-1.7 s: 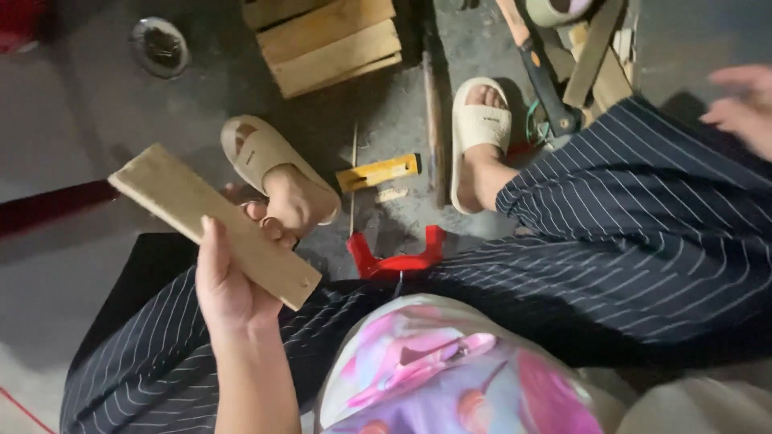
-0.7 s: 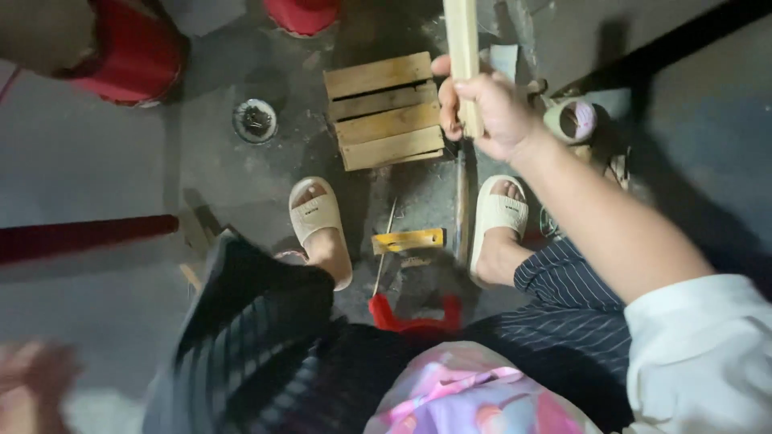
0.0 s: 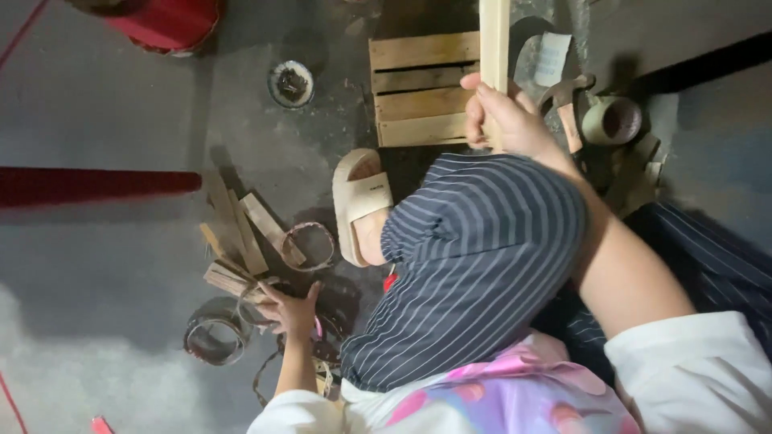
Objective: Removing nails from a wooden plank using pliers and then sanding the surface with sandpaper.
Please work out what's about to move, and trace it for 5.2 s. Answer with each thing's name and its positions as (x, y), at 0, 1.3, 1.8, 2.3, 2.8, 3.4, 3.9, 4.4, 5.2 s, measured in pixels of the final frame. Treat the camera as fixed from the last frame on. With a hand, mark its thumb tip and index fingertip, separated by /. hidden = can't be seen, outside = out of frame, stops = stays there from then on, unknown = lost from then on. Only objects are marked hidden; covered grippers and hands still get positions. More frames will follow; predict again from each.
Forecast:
pale wooden plank: (495, 54) (507, 77) (507, 78) (508, 95) (509, 96) (521, 47) (454, 38) (421, 40) (362, 76)
red-handled pliers: (316, 327) (316, 327) (316, 327) (286, 323) hidden hidden hidden hidden outside
flat brown wood scrap: (232, 281) (220, 265) (218, 242) stops
narrow pale wood scrap: hidden (243, 277) (266, 267) (266, 267) (266, 267) (266, 267) (266, 267) (266, 267) hidden
thin metal ring: (258, 303) (223, 290) (265, 265) (265, 265) (265, 265) (265, 265) hidden hidden hidden
rusty perforated metal strip: (275, 374) (275, 374) (275, 374) (276, 361) (286, 337) (297, 340) hidden hidden hidden
left hand: (319, 287)/(260, 286) (242, 300)/(235, 295) (321, 345)/(283, 357) (315, 338)/(307, 328) (311, 326)/(289, 321) (276, 291)/(284, 294) (240, 359)/(251, 363) unknown
right hand: (488, 82)/(472, 83) (491, 102)/(473, 104) (490, 104)/(473, 105) (492, 114)/(479, 116) (493, 117)/(480, 116) (537, 79)/(482, 76) (482, 55)/(425, 65) (444, 56)/(396, 70) (388, 128)/(377, 155)

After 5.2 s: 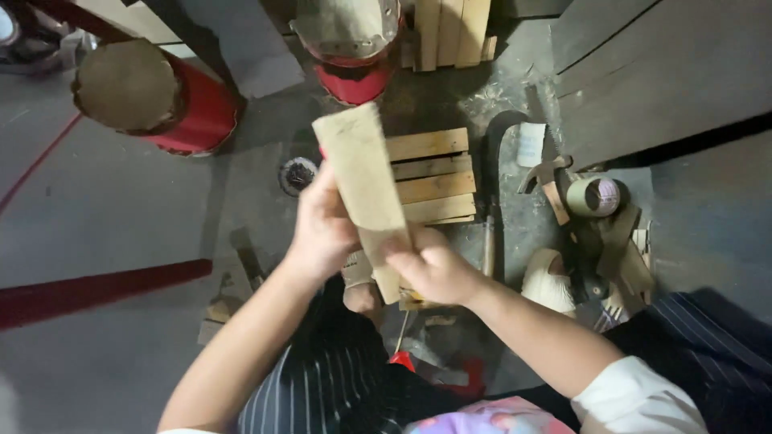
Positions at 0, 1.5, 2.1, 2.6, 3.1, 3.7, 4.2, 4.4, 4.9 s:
pale wooden plank: (369, 199) (335, 233) (350, 217) (253, 192) (334, 162) (342, 157) (342, 167) (348, 171) (351, 177)
red-handled pliers: (324, 154) (398, 206) (410, 207) (419, 209) (481, 225) (476, 218) (471, 220) (471, 222) (463, 220)
left hand: (352, 185)/(365, 162) (294, 164)/(354, 190) (302, 168)/(356, 190) (202, 177)/(230, 145) (279, 134)/(317, 117) (290, 128)/(327, 112) (284, 131)/(325, 126) (288, 130)/(332, 127) (291, 133)/(329, 133)
right hand: (393, 241)/(383, 260) (412, 221)/(404, 209) (371, 260)/(365, 230) (426, 243)/(433, 231) (497, 268)/(499, 257) (488, 260)/(494, 250) (485, 247)/(477, 210) (486, 229)/(480, 198) (466, 252)/(463, 214)

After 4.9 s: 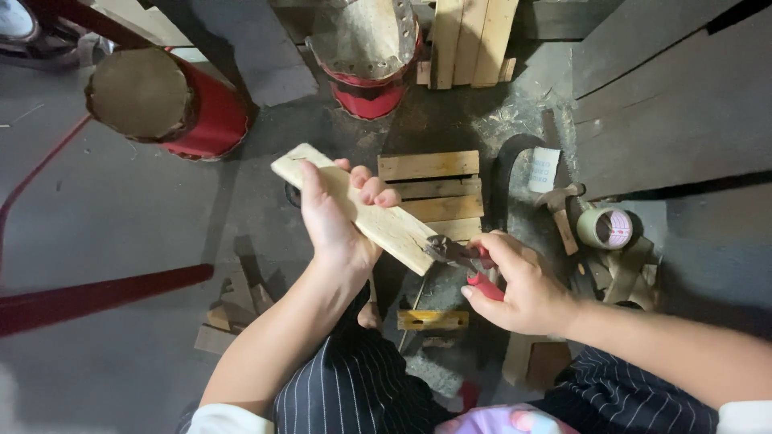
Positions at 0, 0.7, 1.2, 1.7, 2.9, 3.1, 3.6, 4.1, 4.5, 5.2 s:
pale wooden plank: (356, 210) (297, 199) (227, 211) (238, 206) (207, 208) (212, 209) (219, 203) (276, 166) (336, 166) (243, 159)
red-handled pliers: (468, 262) (495, 194) (324, 198) (324, 197) (369, 207) (386, 239) (391, 237) (421, 228) (455, 229) (365, 201)
left hand: (297, 164)/(337, 165) (248, 156)/(281, 163) (158, 180)/(191, 176) (174, 171)/(205, 170) (152, 181)/(183, 175) (158, 185)/(186, 176) (175, 184)/(199, 167) (238, 141)/(261, 131) (296, 125)/(325, 122) (179, 126)/(216, 112)
right hand: (469, 289)/(469, 251) (490, 226)/(491, 205) (337, 223)/(339, 203) (330, 213)/(333, 208) (371, 217)/(375, 206) (393, 264)/(402, 258) (398, 265)/(405, 257) (421, 262)/(429, 217) (452, 235)/(455, 218) (368, 221)/(377, 205)

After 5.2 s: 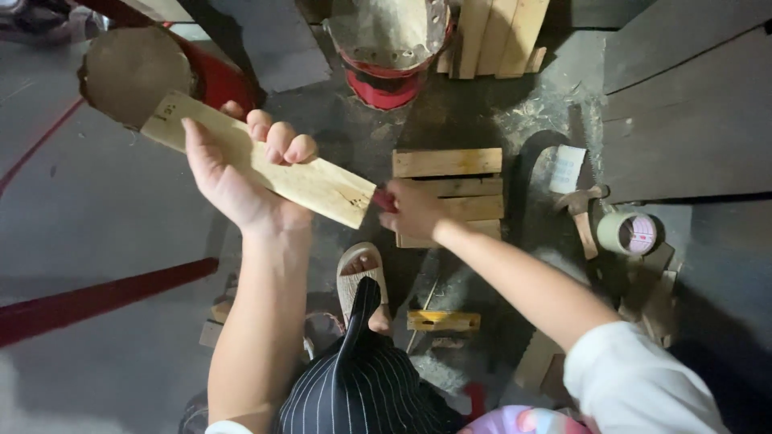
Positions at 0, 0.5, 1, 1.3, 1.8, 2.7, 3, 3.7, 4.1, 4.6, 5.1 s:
pale wooden plank: (259, 160) (243, 171) (355, 209) (388, 226) (395, 234) (335, 212) (223, 208) (205, 208) (218, 207) (309, 211) (417, 254)
red-handled pliers: (382, 199) (405, 184) (431, 168) (458, 198) (451, 198) (459, 177) (355, 197) (340, 198) (343, 200) (374, 198) (483, 177)
left hand: (188, 123)/(230, 106) (177, 134)/(220, 127) (339, 175)/(369, 172) (378, 204)/(408, 198) (396, 223)/(420, 205) (325, 187)/(360, 181) (172, 181)/(219, 163) (154, 183)/(183, 151) (171, 174)/(202, 138) (239, 174)/(330, 177) (416, 229)/(443, 230)
right hand: (385, 221)/(394, 203) (357, 223)/(340, 189) (438, 206)/(421, 173) (446, 227)/(459, 211) (444, 219)/(459, 214) (451, 204)/(451, 180) (365, 218)/(373, 211) (346, 213)/(350, 205) (348, 222)/(348, 199) (357, 228)/(363, 203) (465, 197)/(459, 182)

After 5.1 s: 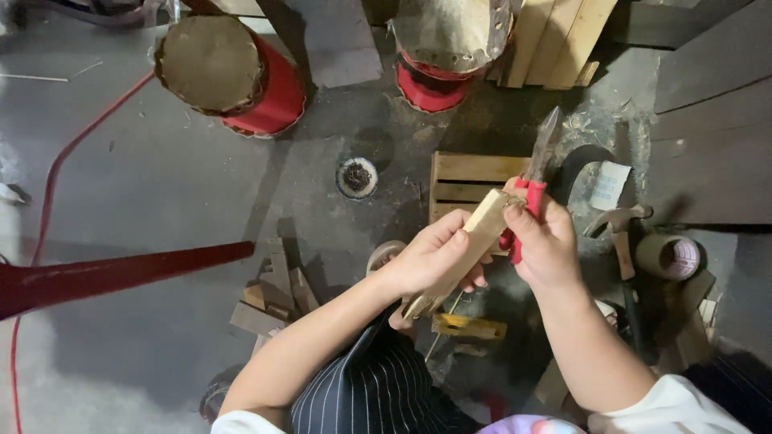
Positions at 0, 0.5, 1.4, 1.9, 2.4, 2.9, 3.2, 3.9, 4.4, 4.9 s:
pale wooden plank: (458, 254) (512, 239) (524, 268) (518, 265) (527, 268) (527, 270) (518, 269) (430, 202) (425, 215) (418, 218)
red-handled pliers: (532, 184) (617, 185) (635, 267) (613, 280) (625, 282) (621, 277) (616, 289) (507, 275) (491, 273) (483, 272)
left hand: (462, 229)/(486, 234) (480, 266)/(503, 261) (480, 284)/(477, 308) (472, 280)/(468, 308) (475, 290)/(499, 300) (476, 296)/(505, 302) (474, 289)/(496, 295) (421, 228)/(453, 212) (399, 222)/(427, 196) (398, 222)/(417, 194)
right hand: (512, 202)/(506, 188) (588, 197)/(590, 178) (589, 251)/(599, 224) (564, 260)/(574, 258) (576, 259)/(588, 270) (574, 258)/(587, 276) (565, 257)/(573, 250) (479, 269)/(486, 248) (469, 276)/(475, 269) (462, 282)/(467, 276)

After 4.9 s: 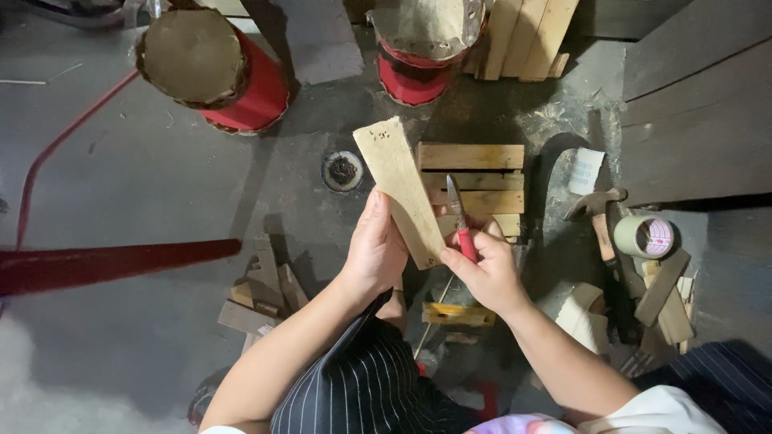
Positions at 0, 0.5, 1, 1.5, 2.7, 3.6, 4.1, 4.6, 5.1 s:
pale wooden plank: (401, 193) (400, 198) (408, 198) (384, 223) (352, 213) (376, 191) (476, 138) (528, 124) (511, 133)
red-handled pliers: (462, 228) (452, 244) (453, 251) (428, 288) (490, 207) (480, 214) stops
flat brown wood scrap: (246, 319) (246, 319) (246, 319) (246, 319) (246, 319) (246, 319) (246, 319) (251, 319) (302, 309)
left hand: (381, 194)/(398, 169) (379, 186)/(398, 169) (384, 187)/(399, 170) (383, 195)/(395, 199) (303, 188)/(367, 165) (363, 178)/(389, 174) (275, 260)/(270, 245) (280, 320)/(240, 331) (322, 334)/(288, 311)
right hand: (445, 256)/(451, 249) (438, 264)/(446, 259) (440, 267)/(448, 258) (423, 293)/(437, 285) (489, 211)/(508, 209) (577, 215)/(582, 217) (470, 194)/(480, 170) (521, 176)/(520, 159) (510, 185)/(518, 149)

